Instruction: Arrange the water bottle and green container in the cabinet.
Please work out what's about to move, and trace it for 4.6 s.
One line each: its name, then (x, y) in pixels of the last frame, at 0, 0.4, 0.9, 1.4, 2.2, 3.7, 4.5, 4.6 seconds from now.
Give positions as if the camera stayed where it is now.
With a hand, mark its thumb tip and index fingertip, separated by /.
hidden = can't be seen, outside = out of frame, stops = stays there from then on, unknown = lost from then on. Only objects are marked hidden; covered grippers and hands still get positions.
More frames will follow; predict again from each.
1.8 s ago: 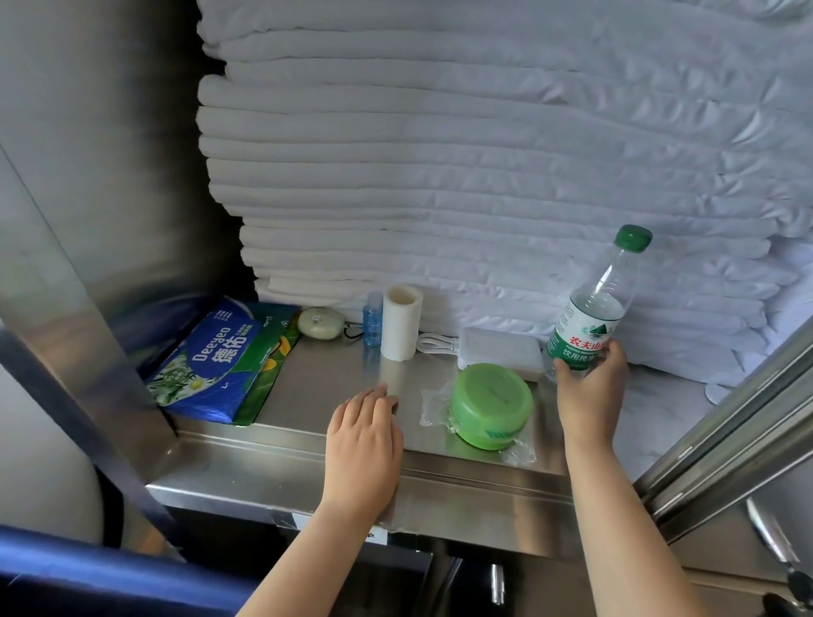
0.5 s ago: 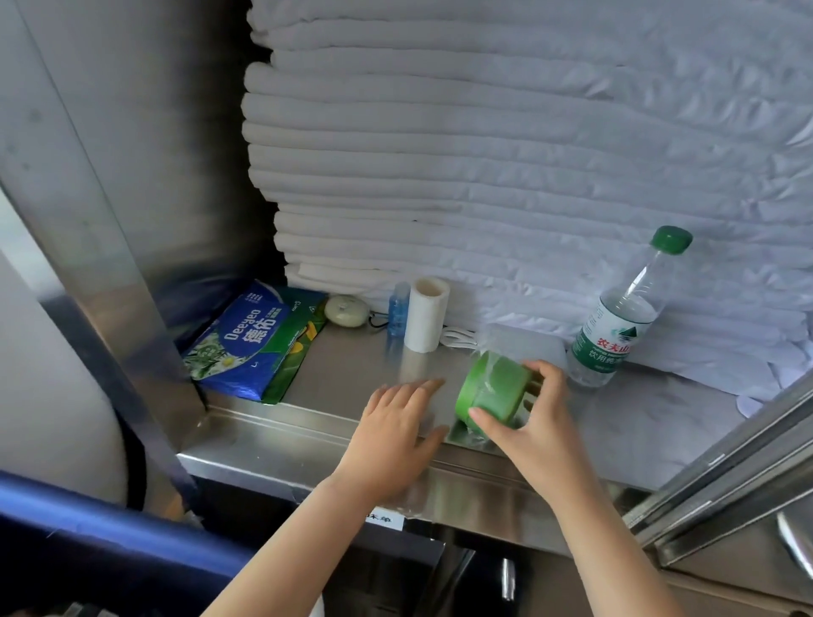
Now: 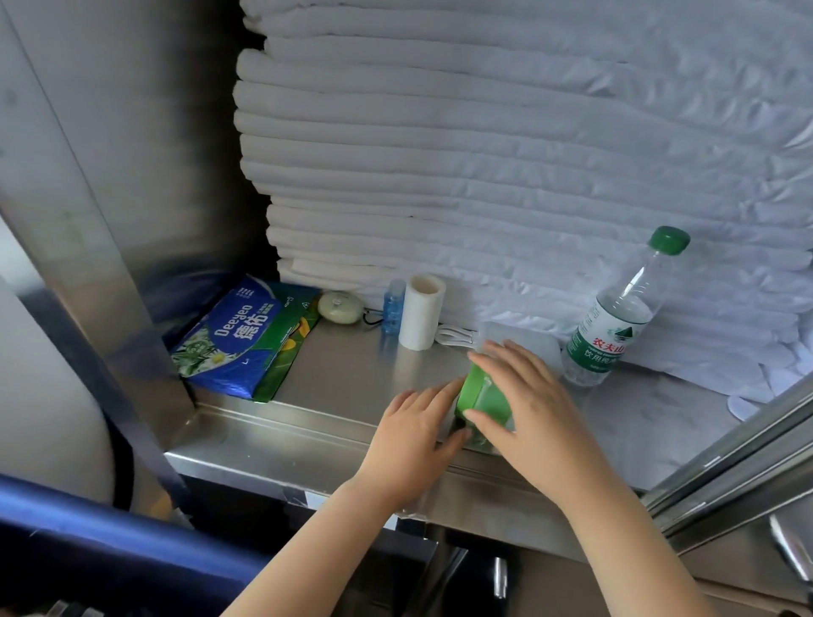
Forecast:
green round container with plastic wrap: (486, 398) (516, 399) (515, 402) (501, 404) (491, 403) (488, 396) (343, 342) (337, 336)
left hand: (470, 426)/(466, 374) (479, 442)/(477, 394) (472, 427)/(468, 384) (462, 397)/(465, 393) (472, 381)/(482, 363) (469, 397)/(481, 383) (321, 365)/(328, 339) (315, 361)/(319, 331)
right hand: (463, 410)/(469, 351) (497, 432)/(514, 353) (497, 429)/(538, 374) (476, 434)/(507, 378) (492, 432)/(496, 393) (499, 415)/(499, 375) (351, 359)/(354, 324) (346, 351)/(347, 317)

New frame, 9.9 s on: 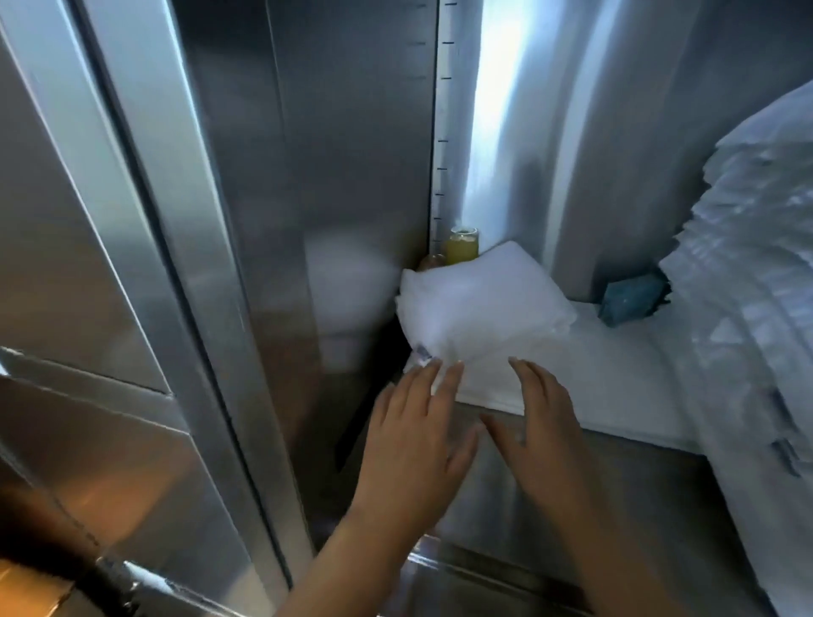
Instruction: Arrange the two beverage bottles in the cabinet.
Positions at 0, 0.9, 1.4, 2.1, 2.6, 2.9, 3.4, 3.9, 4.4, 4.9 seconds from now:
orange drink bottle: (431, 263) (431, 263) (431, 263) (437, 250) (435, 234) (433, 215) (454, 207) (431, 306) hidden hidden
yellow drink bottle: (462, 247) (462, 247) (462, 247) (462, 233) (472, 216) (485, 200) (518, 196) (491, 276) hidden hidden
left hand: (477, 418)/(455, 360) (461, 263)/(450, 249) (440, 249)/(420, 240) (440, 251)/(422, 234) (446, 235)/(426, 219) (449, 211)/(428, 198) (462, 161)/(439, 145) (443, 255)/(413, 228) unknown
right hand: (473, 402)/(504, 348) (481, 260)/(480, 251) (477, 227)/(475, 216) (459, 235)/(468, 222) (467, 223)/(478, 201) (482, 206)/(498, 188) (521, 171)/(533, 138) (495, 251)/(489, 204) unknown

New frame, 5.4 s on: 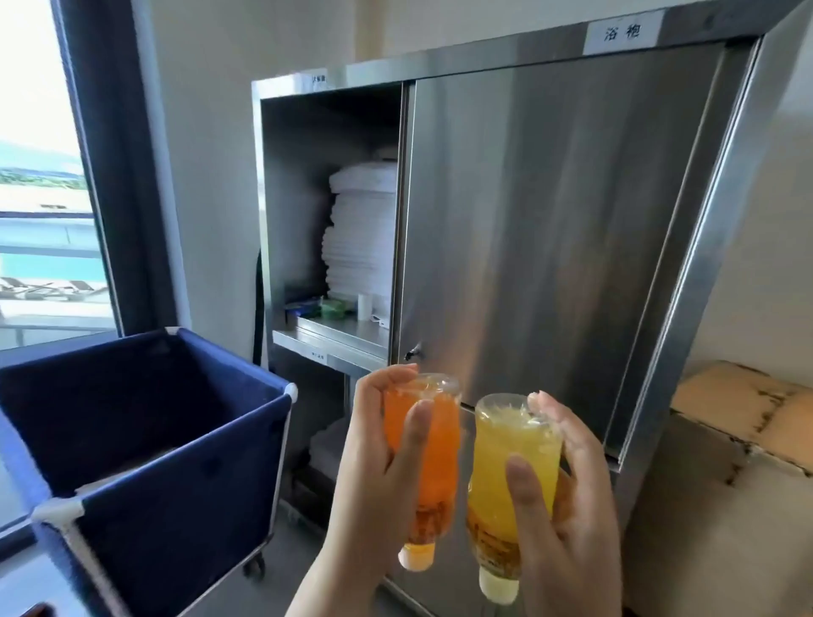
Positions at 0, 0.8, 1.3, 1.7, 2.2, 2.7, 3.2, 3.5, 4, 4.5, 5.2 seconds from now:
orange drink bottle: (426, 464) (299, 366) (223, 331) (234, 315) (307, 300) (342, 309) (351, 317) (354, 324) (353, 322) (348, 316) (348, 316)
yellow drink bottle: (511, 490) (367, 363) (264, 329) (272, 314) (339, 299) (367, 311) (372, 320) (376, 324) stops
left hand: (428, 402)/(419, 367) (294, 323)/(291, 315) (219, 297)/(217, 292) (231, 287)/(229, 285) (305, 278)/(307, 275) (348, 289)/(350, 289) (360, 298)/(361, 301) (365, 305)/(364, 308) (363, 306)/(367, 306) (368, 324)/(386, 316) (371, 329)/(384, 315)
right hand: (512, 465)/(539, 399) (365, 339)/(380, 313) (261, 307)/(276, 290) (271, 299)/(280, 285) (339, 287)/(347, 278) (369, 300)/(379, 292) (376, 307)/(388, 302) (381, 309)/(393, 306) (379, 316)/(389, 313) (377, 322)/(380, 316) (361, 347)/(369, 320)

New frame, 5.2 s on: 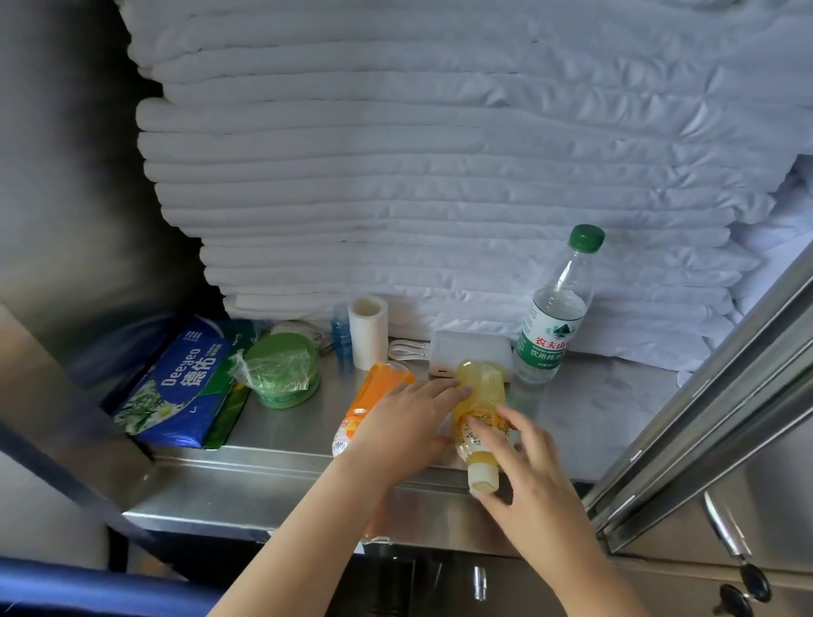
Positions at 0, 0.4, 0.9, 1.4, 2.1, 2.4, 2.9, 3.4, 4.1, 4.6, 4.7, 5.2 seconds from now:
orange drink bottle: (368, 407) (368, 407) (368, 407) (368, 407) (368, 407) (368, 407) (368, 407) (368, 407) (368, 407) (368, 407) (368, 407) (354, 388)
yellow drink bottle: (480, 420) (479, 391) (464, 379) (461, 379) (469, 379) (465, 380) (456, 378) (454, 376) (448, 376) (453, 378) (454, 376) (447, 387)
left hand: (457, 427)/(474, 374) (461, 424)/(475, 356) (458, 409)/(458, 364) (450, 403)/(450, 359) (447, 402)/(455, 355) (446, 401)/(453, 354) (445, 401)/(453, 354) (444, 401)/(452, 354) (440, 399)/(448, 353) (443, 401)/(449, 351) (443, 401)/(450, 350) (411, 370)/(433, 360)
right hand: (469, 503)/(467, 422) (491, 403)/(499, 360) (482, 345)/(476, 339) (465, 338)/(482, 309) (479, 328)/(487, 311) (489, 333)/(469, 310) (492, 327)/(471, 308) (483, 326)/(480, 308) (484, 331)/(470, 303) (477, 330)/(468, 301) (478, 328)/(467, 299) (476, 355)/(471, 326)

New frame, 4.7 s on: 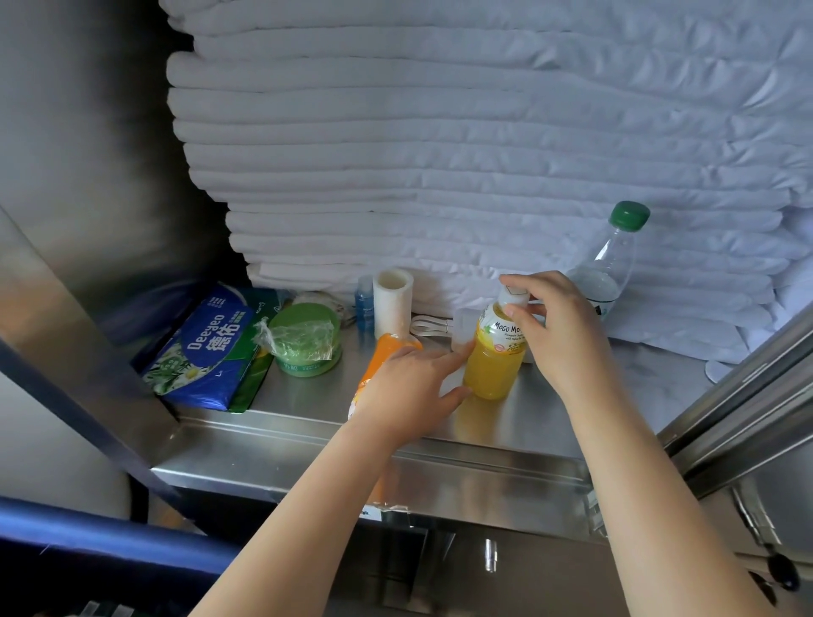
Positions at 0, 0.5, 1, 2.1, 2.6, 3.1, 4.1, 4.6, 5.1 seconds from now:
orange drink bottle: (377, 373) (377, 361) (376, 374) (395, 368) (396, 373) (409, 367) (406, 367) (386, 344) (360, 321)
left hand: (468, 378)/(476, 327) (437, 345)/(459, 336) (398, 394)/(354, 358) (404, 399)/(378, 353) (415, 409)/(380, 368) (414, 410)/(384, 367) (417, 411)/(380, 364) (389, 412)/(354, 382) (381, 419)/(353, 376)
right hand: (508, 306)/(498, 275) (506, 332)/(503, 302) (401, 371)/(398, 334) (417, 373)/(416, 321) (386, 320)/(380, 302) (383, 317)/(404, 292) (400, 315)/(398, 294) (389, 308)/(373, 282) (362, 282)/(349, 259)

